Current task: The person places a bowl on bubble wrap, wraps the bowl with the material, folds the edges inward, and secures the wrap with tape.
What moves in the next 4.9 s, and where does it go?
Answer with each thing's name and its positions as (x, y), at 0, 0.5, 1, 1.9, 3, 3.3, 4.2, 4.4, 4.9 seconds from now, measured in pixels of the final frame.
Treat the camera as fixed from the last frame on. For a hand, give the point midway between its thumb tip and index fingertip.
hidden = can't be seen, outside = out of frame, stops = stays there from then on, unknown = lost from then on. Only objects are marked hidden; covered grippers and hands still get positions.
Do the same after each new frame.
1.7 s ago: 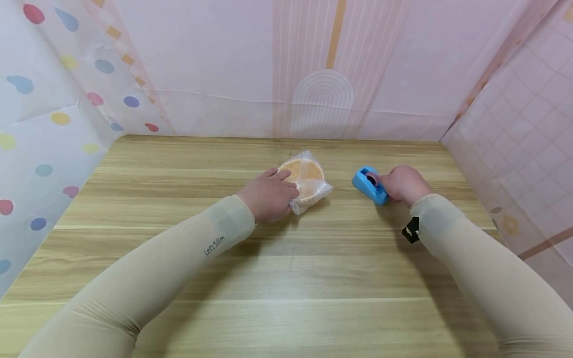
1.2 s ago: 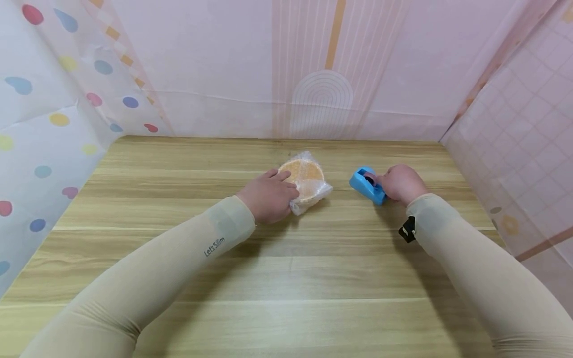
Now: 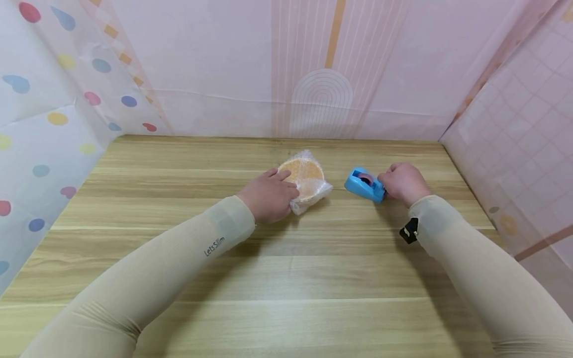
right hand: (370, 182) (370, 182) (371, 181) (373, 182) (376, 183) (378, 185) (388, 200) (390, 201) (390, 183)

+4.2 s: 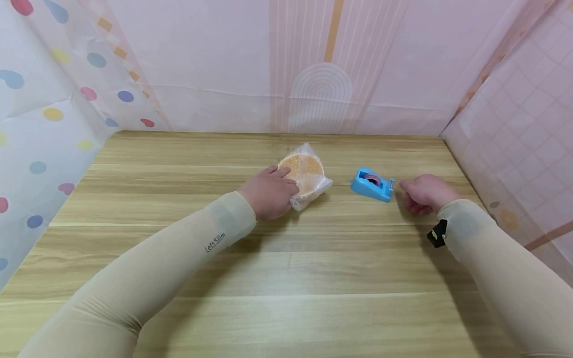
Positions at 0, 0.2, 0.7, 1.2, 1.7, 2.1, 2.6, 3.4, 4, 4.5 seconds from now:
right hand: (388, 196) (390, 197) (390, 179) (383, 188) stops

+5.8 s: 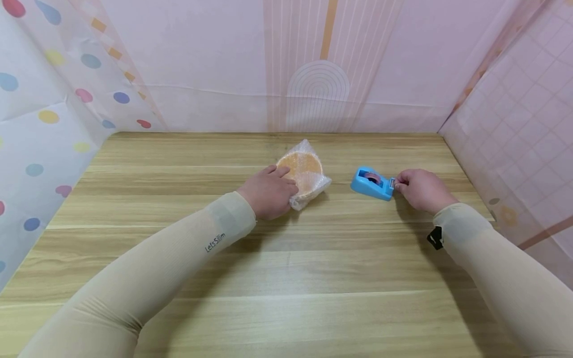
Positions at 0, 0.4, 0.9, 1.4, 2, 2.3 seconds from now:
strip of clear tape: hidden hidden hidden (399, 183) (377, 175) hidden
right hand: (380, 187) (381, 188) (381, 188) (386, 183) (363, 170) unknown

